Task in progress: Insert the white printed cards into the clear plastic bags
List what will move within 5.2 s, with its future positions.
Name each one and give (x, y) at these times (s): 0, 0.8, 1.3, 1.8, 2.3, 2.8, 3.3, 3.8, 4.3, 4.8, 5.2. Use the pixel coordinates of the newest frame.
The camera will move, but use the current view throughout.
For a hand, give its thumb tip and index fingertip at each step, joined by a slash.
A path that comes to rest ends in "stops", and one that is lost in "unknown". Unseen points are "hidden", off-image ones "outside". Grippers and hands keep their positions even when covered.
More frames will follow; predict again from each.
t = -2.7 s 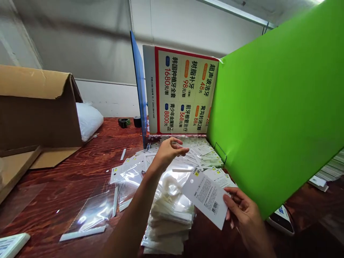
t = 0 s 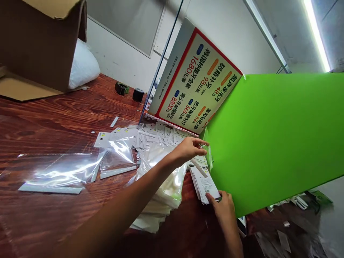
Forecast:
white printed card: (207, 185) (213, 183) (212, 165) (205, 149) hidden hidden hidden hidden hidden hidden hidden
clear plastic bag: (201, 159) (206, 160) (212, 166) (204, 153) hidden hidden hidden hidden hidden hidden hidden
white printed card: hidden hidden hidden hidden (205, 184) (213, 186) (191, 196) (206, 178) (216, 165) (198, 148) hidden
clear plastic bag: hidden hidden hidden hidden (165, 169) (162, 165) (183, 153) (206, 164) (215, 168) (198, 148) hidden
clear plastic bag: hidden hidden hidden hidden hidden hidden hidden hidden hidden (171, 177) (168, 159)
left hand: (209, 153)/(211, 146) (214, 155)/(206, 152) (216, 170)/(214, 165) (210, 162)/(207, 159) (162, 158)/(158, 146) (162, 150)/(163, 149) (194, 147)/(186, 149) (209, 153)/(200, 155) (215, 176)/(212, 176) (174, 162)/(174, 152) (165, 153)/(168, 150)
right hand: (209, 190)/(216, 192) (228, 186)/(228, 186) (215, 182)/(223, 176) (208, 165)/(212, 158) (208, 183)/(212, 188) (216, 190)/(222, 193) (207, 198)/(203, 193) (215, 188)/(214, 184) unknown

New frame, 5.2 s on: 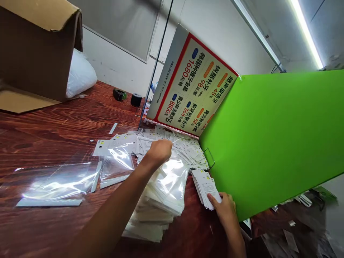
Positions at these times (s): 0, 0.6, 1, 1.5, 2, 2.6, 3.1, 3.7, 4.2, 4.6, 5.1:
white printed card: (209, 190) (216, 191) (215, 186) (211, 188) (215, 194) (210, 192) (215, 184) (213, 166) (201, 158) hidden hidden
clear plastic bag: (169, 165) (186, 151) (193, 154) (193, 148) (199, 148) (200, 148) (210, 163) (212, 169) (201, 158) hidden hidden
clear plastic bag: hidden hidden hidden hidden hidden hidden hidden hidden hidden (172, 177) (162, 168)
left hand: (165, 158)/(169, 155) (194, 141)/(187, 145) (197, 146)/(192, 149) (196, 137)/(189, 143) (205, 147)/(196, 153) (209, 149)/(199, 155) (215, 163)/(205, 164) (215, 176)/(213, 173) (190, 172)/(175, 174) (168, 173)/(163, 159) (161, 154)/(163, 155)
right hand: (211, 193)/(217, 194) (219, 190)/(223, 192) (220, 185)/(221, 191) (220, 188)/(220, 192) (227, 191)/(225, 189) (221, 188)/(219, 185) (225, 183)/(224, 183) (215, 187)/(226, 173) (219, 163)/(216, 157) (212, 199)/(216, 203) (213, 198)/(218, 197)

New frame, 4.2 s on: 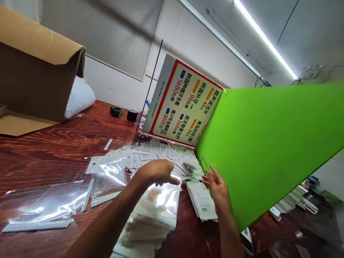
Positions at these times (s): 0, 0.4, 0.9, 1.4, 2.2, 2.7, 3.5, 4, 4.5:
white printed card: (204, 201) (204, 201) (205, 200) (218, 197) (204, 181) (198, 173) hidden hidden hidden
clear plastic bag: hidden (164, 190) (155, 181) (177, 162) (202, 178) (198, 175) hidden hidden hidden
left hand: (181, 183)/(166, 186) (161, 186)/(156, 171) (154, 167)/(156, 168) (187, 159)/(179, 160) (208, 174)/(204, 173) (203, 162)/(200, 174) (150, 166)/(149, 165) (152, 166)/(151, 167) unknown
right hand: (210, 172)/(209, 166) (208, 212)/(213, 217) (210, 211)/(215, 209) (225, 205)/(229, 208) (209, 199)/(216, 188) (205, 185)/(209, 178) (211, 210)/(216, 208) (210, 208)/(213, 204) (212, 206)/(218, 204)

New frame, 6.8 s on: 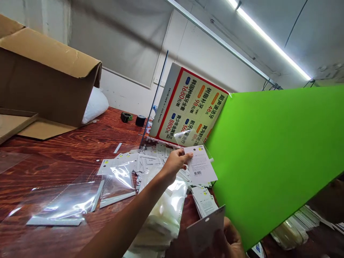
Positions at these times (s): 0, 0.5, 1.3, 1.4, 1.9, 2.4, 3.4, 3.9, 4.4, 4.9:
white printed card: (200, 165) (211, 163) (201, 156) (198, 154) (196, 151) hidden hidden hidden hidden hidden
clear plastic bag: (200, 163) (211, 163) (201, 156) (198, 154) (196, 151) hidden hidden hidden hidden hidden
white printed card: (206, 229) (204, 189) (204, 185) (203, 180) (192, 174) (199, 155) (187, 153) (184, 148) (180, 136) (179, 132)
clear plastic bag: hidden hidden hidden hidden hidden (170, 204) (157, 124) (171, 123) (182, 135) (182, 132)
left hand: (194, 154)/(194, 155) (211, 179)/(206, 181) (201, 189)/(204, 189) (197, 185)/(201, 187) (184, 180)/(188, 181) (172, 193)/(169, 177) (154, 120)/(151, 122) (173, 124)/(166, 128) (178, 130)/(174, 130) (187, 142)/(180, 146)
right hand: (217, 222)/(215, 235) (216, 193)/(215, 202) (213, 189)/(210, 196) (210, 184)/(208, 190) (198, 179)/(196, 179) (200, 158)/(204, 163) (199, 147)/(193, 146) (198, 143)/(191, 143) (193, 144)/(193, 130) (186, 145)/(186, 130)

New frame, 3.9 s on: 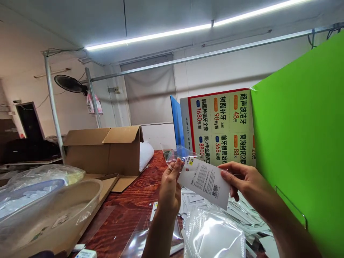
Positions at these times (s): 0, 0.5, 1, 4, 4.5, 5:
white printed card: (205, 181) (196, 169) (192, 164) hidden hidden hidden
clear plastic bag: (180, 159) (195, 168) (193, 165) hidden hidden hidden
clear plastic bag: hidden hidden hidden (199, 234) (210, 201) (229, 236)
left hand: (182, 159)/(182, 163) (190, 163)/(191, 162) (201, 176)/(200, 181) (217, 201)/(210, 206) (219, 195)/(215, 200) (239, 214)/(234, 220)
right hand: (219, 172)/(215, 171) (208, 178)/(211, 155) (202, 179)/(201, 159) outside outside outside

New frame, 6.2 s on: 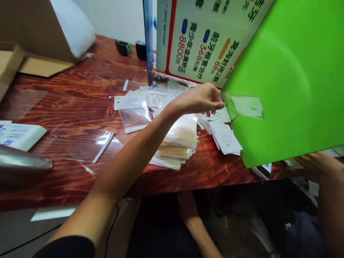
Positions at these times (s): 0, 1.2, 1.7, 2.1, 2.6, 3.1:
clear plastic bag: (242, 107) (193, 99) (184, 125) (184, 123) (185, 122) (191, 110)
white printed card: (227, 138) (227, 138) (227, 138) (227, 138) (229, 139) (236, 137)
left hand: (226, 107)/(220, 112) (205, 81)/(196, 90) (197, 112)/(190, 115) (197, 112)/(191, 114) (198, 111)/(192, 114) (209, 97)/(198, 104)
right hand: (278, 157)/(258, 170) (203, 129)/(200, 124) (228, 144)/(234, 145) (231, 144)/(236, 147) (227, 147)/(235, 147) (242, 140)/(248, 144)

